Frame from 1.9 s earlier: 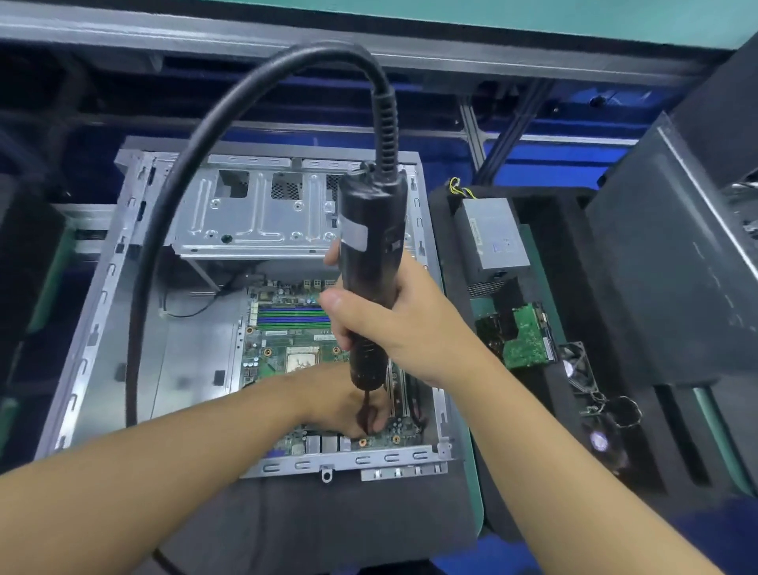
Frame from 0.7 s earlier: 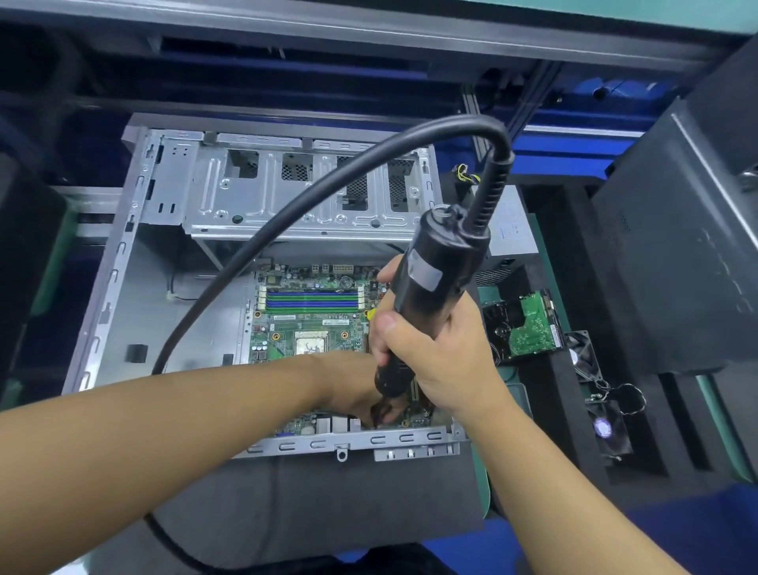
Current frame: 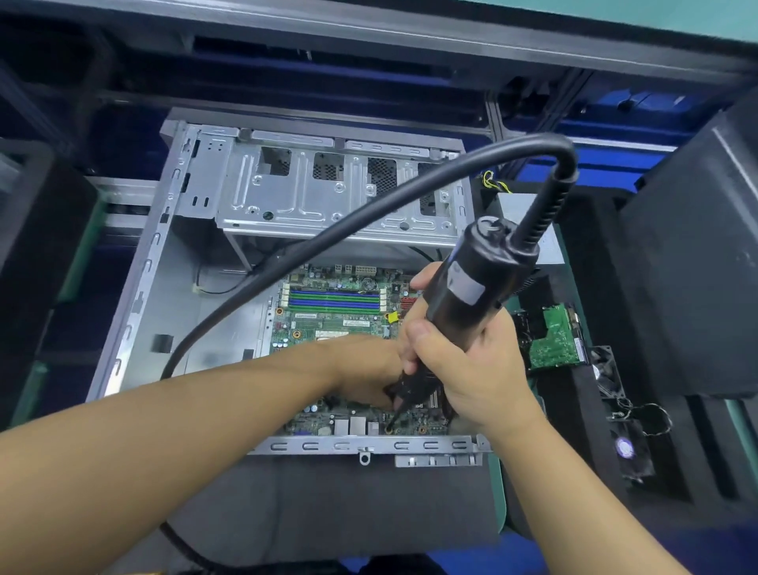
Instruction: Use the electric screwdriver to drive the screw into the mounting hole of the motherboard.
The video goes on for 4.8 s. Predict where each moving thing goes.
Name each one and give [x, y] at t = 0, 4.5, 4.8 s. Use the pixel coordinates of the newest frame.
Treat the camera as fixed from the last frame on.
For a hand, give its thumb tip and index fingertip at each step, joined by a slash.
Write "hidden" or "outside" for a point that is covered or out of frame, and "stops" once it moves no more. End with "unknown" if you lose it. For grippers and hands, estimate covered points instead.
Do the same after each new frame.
black corded electric screwdriver: [456, 313] [501, 290] [499, 287]
left hand: [398, 390]/[403, 384] [403, 414]/[404, 395] [402, 413]/[401, 400]
right hand: [406, 320]/[412, 284] [435, 295]/[447, 237] [433, 295]/[448, 239]

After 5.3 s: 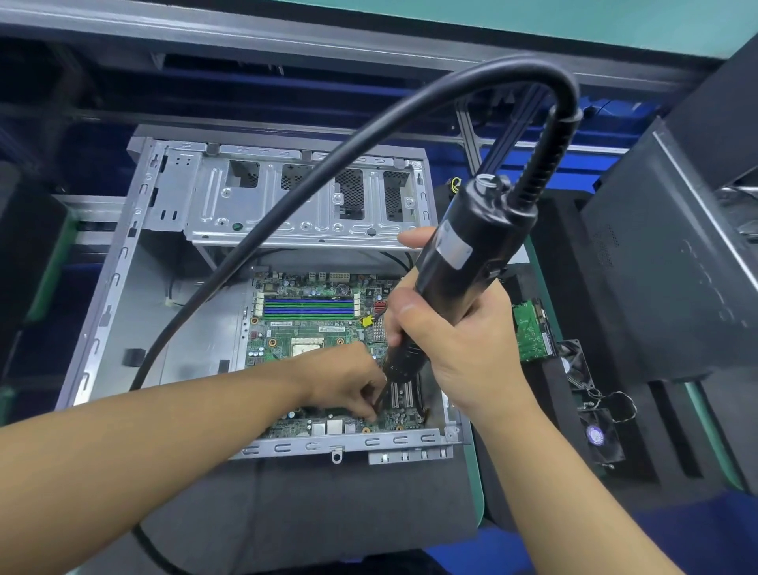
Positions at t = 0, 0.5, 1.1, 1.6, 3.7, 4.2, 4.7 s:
black corded electric screwdriver: [447, 282] [464, 270] [439, 292] [439, 310] hidden [439, 305] [543, 287]
right hand: [389, 289]/[398, 236] [405, 271]/[418, 220] [385, 302]/[392, 252] [387, 317]/[395, 274] unknown

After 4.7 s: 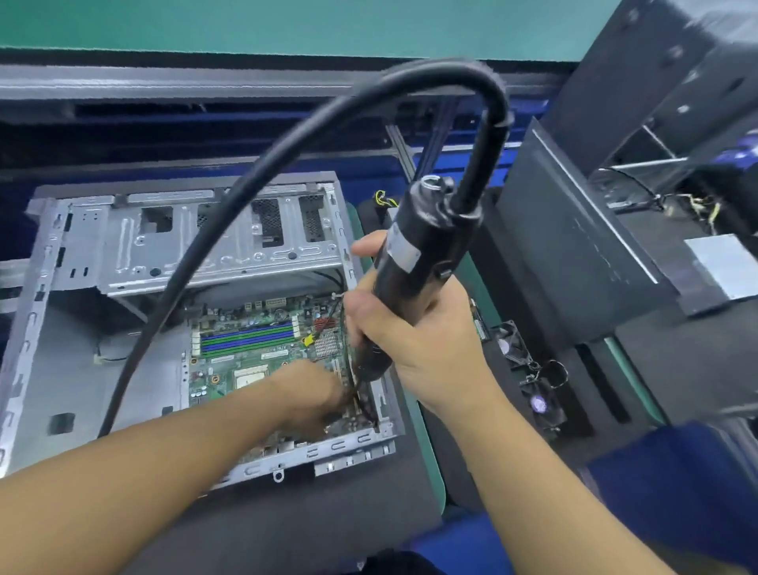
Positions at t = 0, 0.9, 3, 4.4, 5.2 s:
black corded electric screwdriver: [406, 281] [657, 220] [611, 292] outside [321, 60]
left hand: [325, 412]/[321, 408] [480, 325]/[454, 337] [462, 408]/[464, 400] [303, 353]/[289, 345] [306, 362]/[288, 359]
right hand: [342, 290]/[352, 249] [608, 219]/[617, 192] [578, 292]/[590, 271] outside [202, 50]/outside

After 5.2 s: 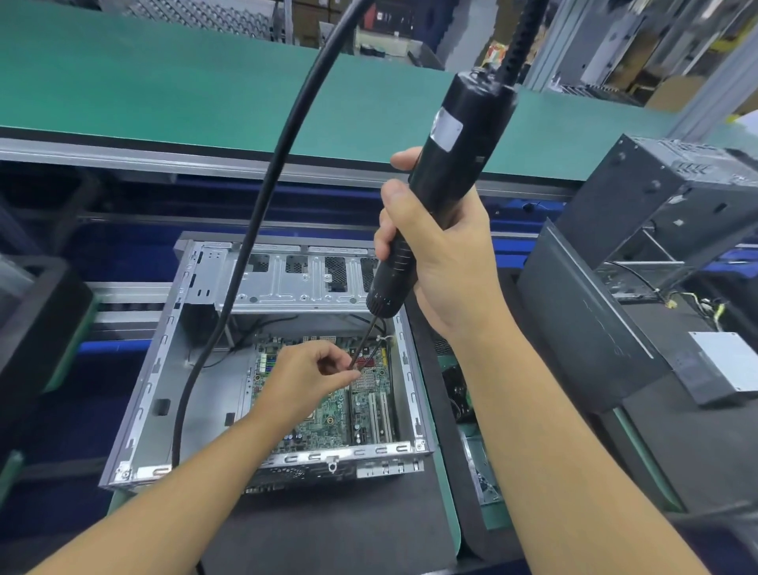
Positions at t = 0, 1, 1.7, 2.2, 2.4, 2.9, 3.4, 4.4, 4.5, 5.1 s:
black corded electric screwdriver: [434, 196] [392, 245] [407, 245] [402, 299] [410, 309] [404, 341] [411, 352] stops
small screw: [352, 368] [341, 381] [345, 380] hidden hidden hidden hidden hidden hidden hidden
left hand: [360, 379]/[349, 373] [350, 384]/[332, 385] [346, 387]/[351, 373] [366, 423]/[377, 412] [381, 437]/[385, 425] [383, 443]/[388, 448] [383, 445]/[393, 436] [373, 406]/[366, 408] [372, 406]/[367, 409] [367, 447]/[365, 452]
right hand: [385, 189]/[393, 168] [345, 250]/[351, 219] [357, 245]/[360, 212] [367, 307]/[363, 275] [384, 313]/[381, 302] [378, 347]/[377, 336] [384, 357]/[385, 344] [380, 373]/[381, 364] [382, 372]/[382, 358] [383, 374]/[383, 351]

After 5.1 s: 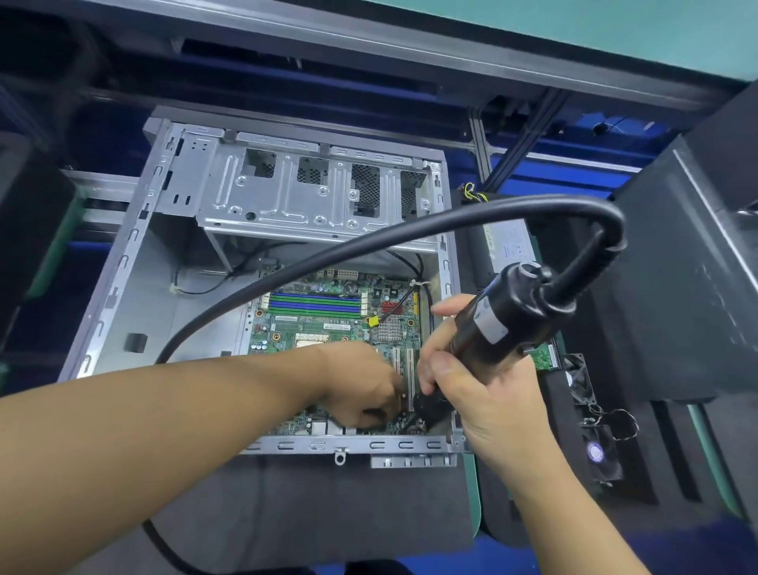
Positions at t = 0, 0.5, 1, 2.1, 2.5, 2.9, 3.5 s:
black corded electric screwdriver: [483, 343] [480, 334] [482, 332] [505, 280] [514, 273] [516, 269] [526, 267]
left hand: [387, 416]/[382, 418] [361, 425]/[381, 427] [367, 438]/[389, 419] [397, 427]/[389, 406] [402, 410]/[390, 400] [400, 407]/[392, 394] [406, 412]/[393, 394]
right hand: [429, 361]/[434, 328] [419, 346]/[430, 291] [429, 347]/[429, 293] [445, 285]/[458, 230] [447, 276]/[465, 221] [451, 269]/[472, 215] [456, 268]/[477, 214]

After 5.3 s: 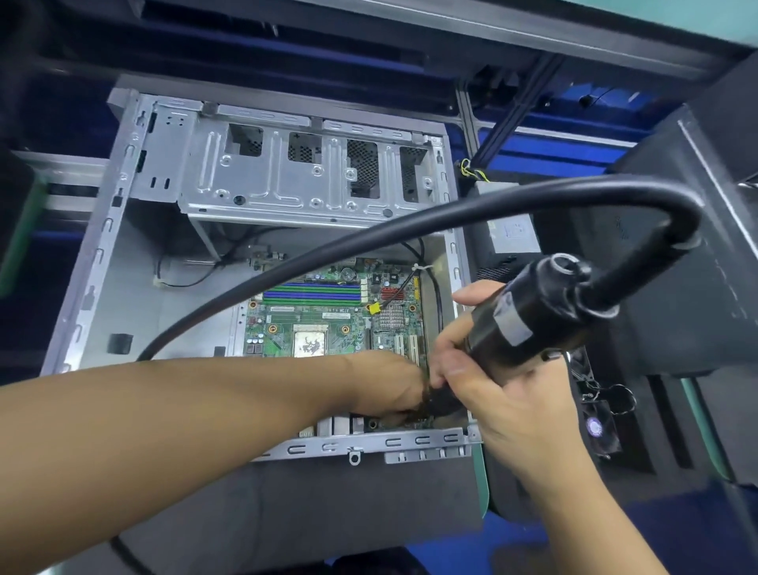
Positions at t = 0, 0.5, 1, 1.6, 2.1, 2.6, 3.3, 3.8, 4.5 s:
black corded electric screwdriver: [507, 336] [507, 340] [525, 345] [554, 282] [553, 274] [508, 232] [423, 83] outside [354, 232]
left hand: [411, 399]/[419, 380] [402, 397]/[409, 395] [400, 365]/[390, 366] [400, 421]/[414, 418] [390, 414]/[394, 411] [379, 356]/[358, 367] [243, 334]/[240, 337] [289, 268]/[303, 262] [258, 341]/[310, 345]
right hand: [437, 356]/[453, 297] [441, 364]/[457, 326] [454, 350]/[467, 311] [474, 296]/[499, 238] [479, 284]/[498, 228] [423, 236]/[454, 208] [344, 98]/[366, 61] outside [340, 275]/[348, 218]

